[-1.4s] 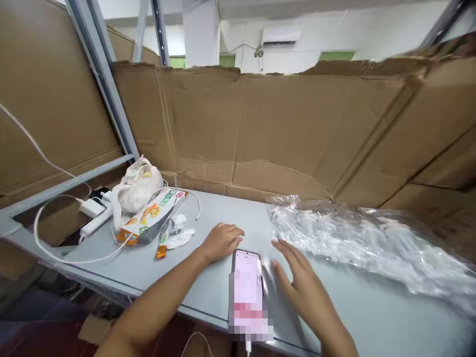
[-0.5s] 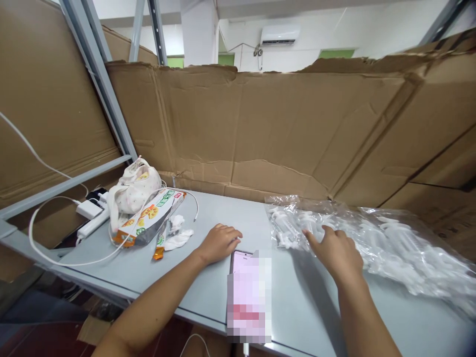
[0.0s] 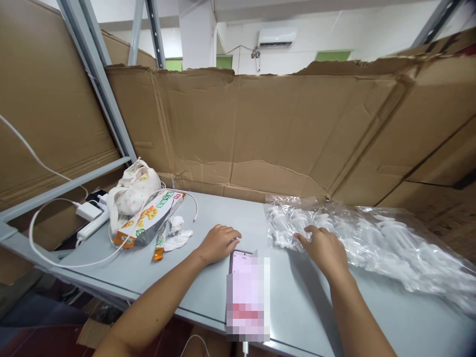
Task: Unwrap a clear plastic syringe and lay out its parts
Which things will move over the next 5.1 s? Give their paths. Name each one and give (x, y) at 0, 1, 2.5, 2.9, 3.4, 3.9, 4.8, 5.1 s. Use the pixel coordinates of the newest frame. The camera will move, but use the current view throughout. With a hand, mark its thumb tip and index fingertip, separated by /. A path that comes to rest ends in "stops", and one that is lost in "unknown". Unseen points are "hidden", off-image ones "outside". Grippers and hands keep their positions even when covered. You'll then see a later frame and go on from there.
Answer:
clear plastic wrapper bag: (280, 221) (275, 224) (232, 211) (245, 219) (255, 218) (254, 219) (260, 225) (266, 231)
clear syringe barrel: hidden (276, 227) (240, 213) (258, 226) (272, 224) (273, 224) (269, 229) (265, 237)
white syringe plunger: hidden hidden (221, 212) (237, 222) (249, 221) (250, 223) (245, 233) (243, 249)
bunch of small white nozzle tips: hidden hidden (249, 232) (261, 242) (277, 239) (281, 238) (287, 241) (289, 240)
left hand: (238, 241)/(241, 241) (238, 241)/(242, 241) (223, 213)/(224, 206) (237, 226)/(239, 214) (225, 221)/(228, 216) (214, 213)/(215, 207) (222, 228)/(231, 222) (235, 246)/(245, 233)
right hand: (299, 232)/(307, 231) (283, 235)/(292, 226) (273, 234)/(277, 215) (267, 231)/(260, 231) (279, 227)/(278, 227) (281, 227)/(280, 224) (284, 229)/(280, 226) (285, 232)/(280, 224)

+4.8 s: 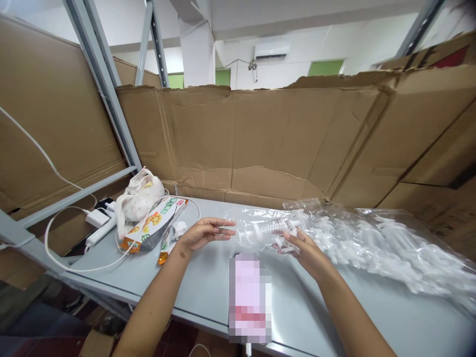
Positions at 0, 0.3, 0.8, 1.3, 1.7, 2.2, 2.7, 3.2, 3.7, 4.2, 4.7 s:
clear plastic wrapper bag: (259, 227) (265, 233) (270, 223) (269, 219) (270, 220) (273, 214) (280, 210) (307, 201) (283, 223) (257, 281) (260, 230)
clear syringe barrel: (266, 230) (262, 237) (236, 220) (222, 214) (217, 209) stops
white syringe plunger: (244, 234) (242, 248) (218, 225) (212, 220) (204, 218) stops
bunch of small white nozzle tips: (286, 243) (287, 242) (296, 235) (299, 231) (298, 236) (291, 228) (251, 235) stops
left hand: (223, 231)/(232, 225) (236, 248)/(246, 236) (219, 226)/(221, 224) (215, 224)/(213, 215) (241, 226)/(237, 216) (241, 227)/(235, 226) (240, 229)/(241, 223) (240, 234)/(245, 223) (230, 215)/(235, 216) (241, 224)/(237, 230) (249, 238)/(246, 243)
right hand: (283, 232)/(279, 228) (283, 234)/(279, 227) (293, 226)/(292, 220) (295, 224)/(297, 219) (295, 229)/(291, 220) (296, 228)/(293, 210) (285, 228)/(281, 217) (313, 219)/(310, 213) (309, 222)/(303, 215) (268, 231)/(261, 234) (294, 222)/(282, 217)

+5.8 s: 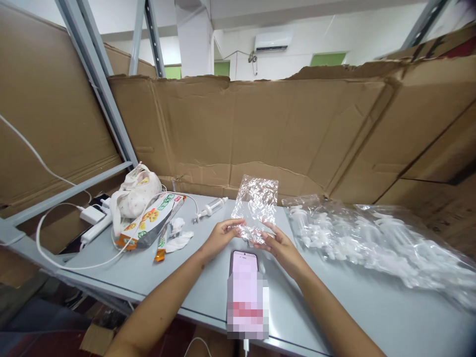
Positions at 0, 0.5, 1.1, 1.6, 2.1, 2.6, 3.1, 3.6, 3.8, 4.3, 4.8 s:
clear plastic wrapper bag: (255, 206) (256, 195) (215, 208) stops
clear syringe barrel: (216, 206) (216, 206) (211, 202) (212, 194) (237, 231) (240, 240) (282, 221) (268, 229) (264, 231) (267, 237) (261, 233)
white syringe plunger: (202, 214) (202, 214) (204, 211) (202, 208) (229, 234) (228, 238) (215, 220) (205, 231) stops
left hand: (242, 228)/(245, 220) (235, 226)/(232, 207) (211, 212)/(207, 204) (211, 207)/(206, 197) (244, 243)/(239, 222) (243, 250)/(242, 241) (226, 222)/(219, 210) (242, 240)/(249, 230) (250, 240)/(244, 233) (246, 232)/(239, 253) (249, 241)/(245, 233)
right hand: (264, 232)/(261, 218) (263, 231)/(258, 220) (254, 229)/(253, 215) (221, 227)/(220, 216) (250, 229)/(241, 221) (256, 232)/(236, 229) (275, 226)/(279, 211) (270, 227)/(271, 227) (268, 227)/(270, 228) (273, 242)/(272, 227) (264, 235)/(268, 226)

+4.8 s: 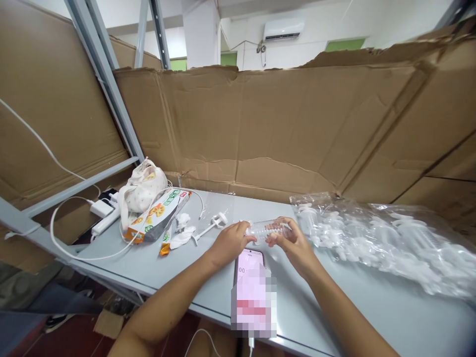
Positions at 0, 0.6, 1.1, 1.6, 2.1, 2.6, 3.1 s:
clear syringe barrel: (269, 231) (276, 245) (275, 234) (263, 239) (259, 234) (260, 236) (282, 215)
left hand: (255, 238)/(251, 230) (258, 245)/(251, 262) (260, 242)/(257, 234) (242, 225)/(241, 241) (248, 223)/(249, 231) (248, 224)/(241, 241) (246, 240)/(243, 226)
right hand: (271, 233)/(276, 224) (282, 256)/(282, 237) (281, 233)/(285, 228) (267, 249)/(268, 236) (269, 240)/(259, 224) (271, 242)/(260, 229) (278, 220)/(283, 209)

